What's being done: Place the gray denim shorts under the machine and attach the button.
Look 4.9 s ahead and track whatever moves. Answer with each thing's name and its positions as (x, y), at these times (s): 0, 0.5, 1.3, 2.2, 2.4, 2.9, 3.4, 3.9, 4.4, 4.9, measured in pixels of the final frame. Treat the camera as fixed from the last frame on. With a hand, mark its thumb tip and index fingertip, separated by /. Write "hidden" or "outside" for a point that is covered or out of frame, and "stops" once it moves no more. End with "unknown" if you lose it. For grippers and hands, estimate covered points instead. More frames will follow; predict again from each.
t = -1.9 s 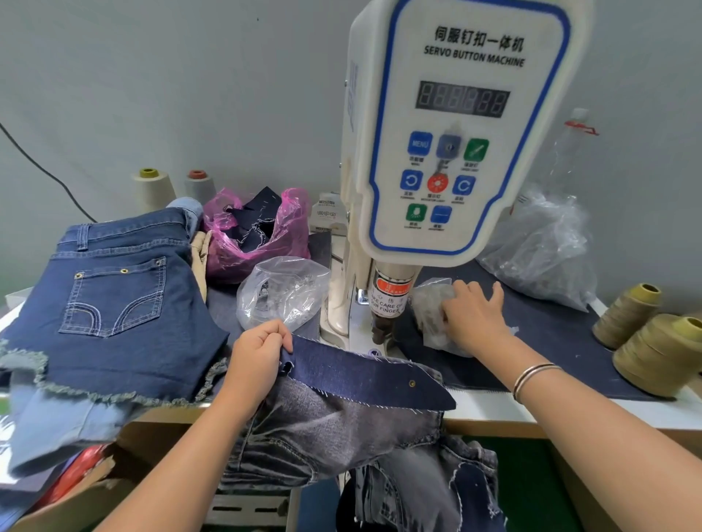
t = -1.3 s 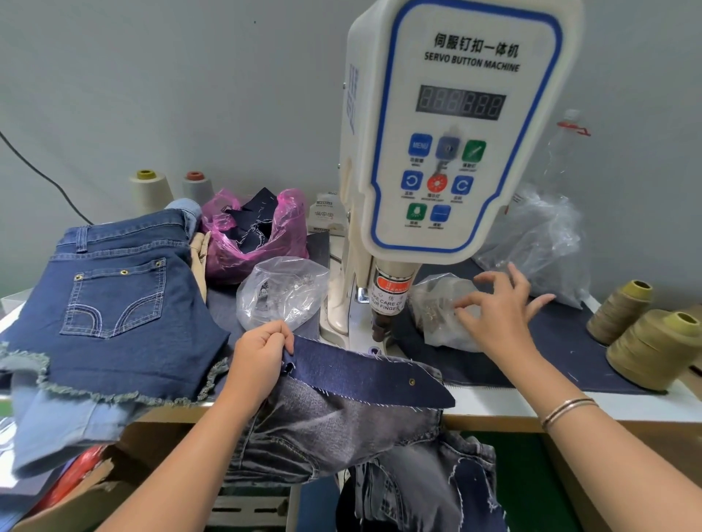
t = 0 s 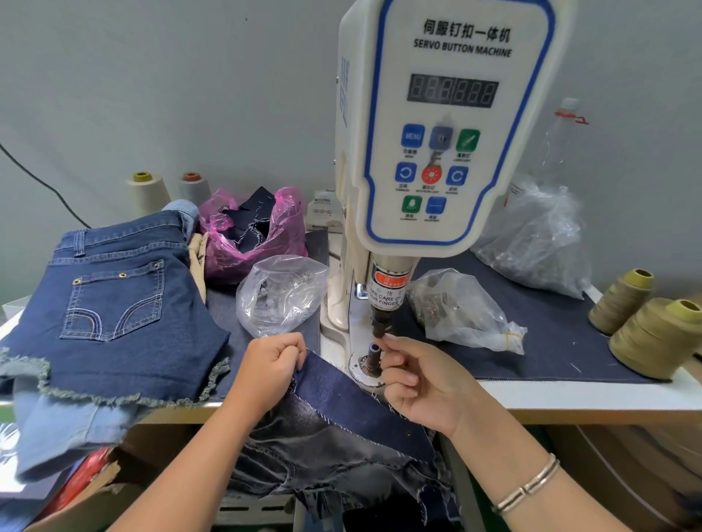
gray denim shorts: (335, 466) (331, 463) (301, 449) (299, 446) (297, 447) (304, 451) (302, 446) (327, 456) (325, 455) (321, 453)
navy denim strip with pointed end: (360, 406) (337, 399) (322, 395) (319, 396) (318, 397) (337, 396) (334, 399) (352, 403) stops
small silver button back: hidden hidden hidden hidden hidden (267, 288) (341, 318) (425, 352) (416, 367) (412, 369)
left hand: (289, 358)/(298, 372) (289, 357)/(299, 371) (283, 345)/(287, 362) (284, 341)/(297, 358) (284, 341)/(292, 361) (283, 344)/(291, 361) (285, 341)/(296, 351) stops
right hand: (380, 341)/(376, 343) (383, 345)/(373, 344) (276, 292)/(271, 290) (274, 300)/(269, 280) (272, 289)/(267, 283) (268, 284)/(268, 295) (276, 316)/(274, 329) (424, 344)/(426, 355) (413, 363)/(414, 368) (409, 367)/(408, 373)

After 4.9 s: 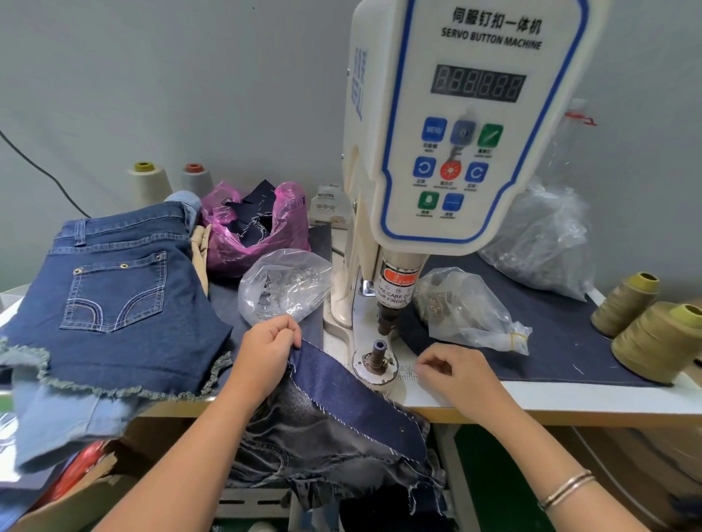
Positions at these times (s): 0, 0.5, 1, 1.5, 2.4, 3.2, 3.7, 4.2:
gray denim shorts: (324, 450) (324, 451) (326, 452) (331, 457) (354, 449) (388, 437) stops
navy denim strip with pointed end: (353, 399) (354, 401) (355, 402) (348, 391) (387, 388) (402, 352) stops
small silver button back: (416, 367) (378, 340) (379, 341) (381, 344) (381, 344) hidden hidden hidden
left hand: (288, 340)/(299, 348) (287, 337)/(298, 350) (287, 340)/(300, 350) (319, 353)/(330, 341) (354, 349)/(359, 338) (365, 347)/(352, 355) (365, 346)/(358, 348) (360, 344)/(354, 350)
right hand: (412, 365)/(412, 371) (376, 340)/(382, 347) (386, 342)/(377, 337) (363, 391)/(354, 358) (399, 396)/(433, 407) (429, 348)/(410, 345) (432, 345)/(415, 340) (431, 347)/(416, 341)

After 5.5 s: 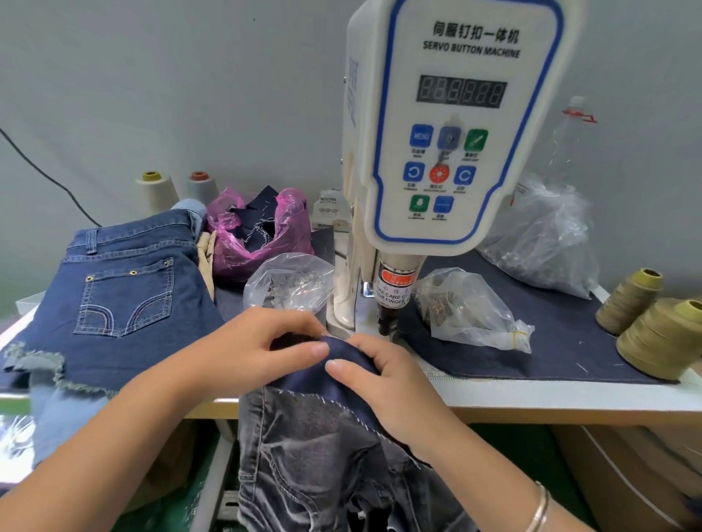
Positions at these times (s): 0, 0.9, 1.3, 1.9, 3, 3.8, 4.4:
gray denim shorts: (335, 466) (266, 438) (271, 437) (270, 437) (272, 440) (287, 450) (286, 449)
navy denim strip with pointed end: (327, 382) (317, 402) (318, 401) (316, 402) (318, 402) stops
left hand: (327, 348)/(329, 356) (280, 351)/(288, 347) (279, 350)/(286, 348) (280, 348)/(284, 349) (279, 349)/(288, 348) (277, 350)/(278, 349) (277, 351)/(278, 352)
right hand: (327, 365)/(334, 376) (272, 297)/(265, 294) (271, 304)/(261, 291) (269, 297)/(262, 291) (272, 289)/(272, 289) (387, 338)/(389, 339) (378, 341)/(390, 347)

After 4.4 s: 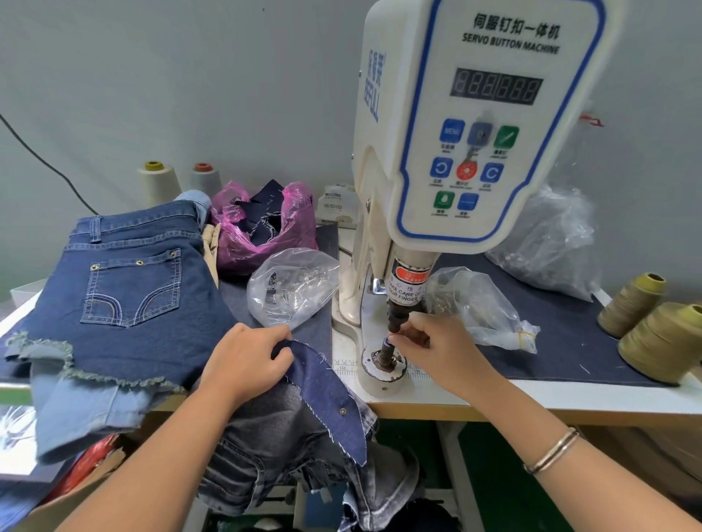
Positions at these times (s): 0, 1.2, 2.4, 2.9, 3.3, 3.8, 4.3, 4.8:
navy denim strip with pointed end: (327, 395) (326, 394) (327, 395) (328, 394) (328, 394) (328, 394) (327, 395) (328, 381)
left hand: (283, 346)/(283, 347) (282, 348)/(282, 348) (286, 347)/(283, 351) (283, 347)/(282, 352) (284, 348)/(281, 353) (285, 347)/(281, 353) (280, 347)/(277, 354) (276, 333)/(269, 344)
right hand: (386, 338)/(399, 345) (444, 303)/(449, 304) (447, 307)/(456, 310) (400, 341)/(404, 352) (391, 327)/(383, 336) (401, 324)/(391, 326) (370, 447)/(378, 409) (364, 464)/(368, 475)

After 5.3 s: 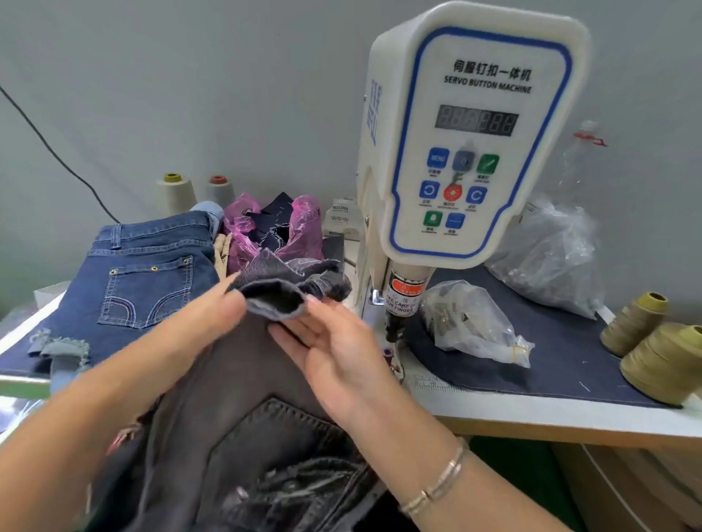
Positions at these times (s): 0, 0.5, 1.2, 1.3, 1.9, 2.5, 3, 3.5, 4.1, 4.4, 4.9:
gray denim shorts: (258, 422) (233, 390) (249, 378) (251, 380) (251, 378) (250, 381) (226, 405) (234, 412) (245, 426) (240, 420) (244, 420)
navy denim strip with pale back: hidden hidden hidden hidden hidden (269, 218) (215, 273) (262, 340) (238, 354) (235, 343) (228, 346)
left hand: (194, 348)/(276, 296) (202, 316)/(198, 298) (195, 332)/(196, 320) (195, 332)/(197, 322) (193, 336)/(197, 321) (194, 330)/(198, 317) (187, 296)/(188, 301) (233, 313)/(243, 291) (146, 346)/(175, 349) (198, 303)/(184, 359) (207, 341)/(170, 344)
right hand: (296, 303)/(290, 291) (273, 255)/(268, 242) (280, 253)/(268, 255) (279, 247)/(270, 244) (279, 248)/(271, 245) (272, 193)/(280, 195) (186, 223)/(185, 221) (262, 288)/(262, 288) (200, 319)/(220, 320) (215, 326)/(243, 321) (211, 337)/(215, 334)

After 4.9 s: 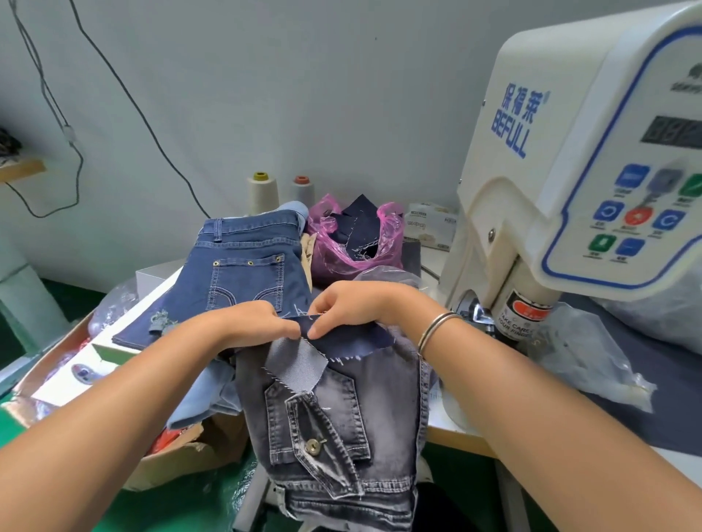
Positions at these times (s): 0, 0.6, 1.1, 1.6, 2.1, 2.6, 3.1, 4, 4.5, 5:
gray denim shorts: (335, 422) (342, 421) (328, 428) (386, 507) (504, 501) (530, 491) (536, 495) (536, 492) (538, 503) outside
navy denim strip with pale back: (320, 347) (321, 344) (324, 350) (415, 433) (507, 404) (533, 387) (542, 392) (548, 392) (547, 396) (537, 447)
left hand: (300, 339)/(269, 338) (299, 344)/(273, 348) (266, 352)/(270, 341) (326, 399)/(323, 399) (438, 389)/(421, 395) (465, 367)/(456, 362) (462, 370)/(458, 365) (459, 366)/(448, 353) (452, 371)/(444, 356) (502, 410)/(505, 401)
right hand: (307, 336)/(311, 334) (380, 303)/(392, 315) (395, 343)/(402, 336) (530, 439)/(535, 450) (593, 403)/(587, 409) (611, 393)/(588, 386) (620, 397)/(596, 389) (627, 396)/(603, 390) (629, 400)/(600, 391) (581, 417)/(601, 441)

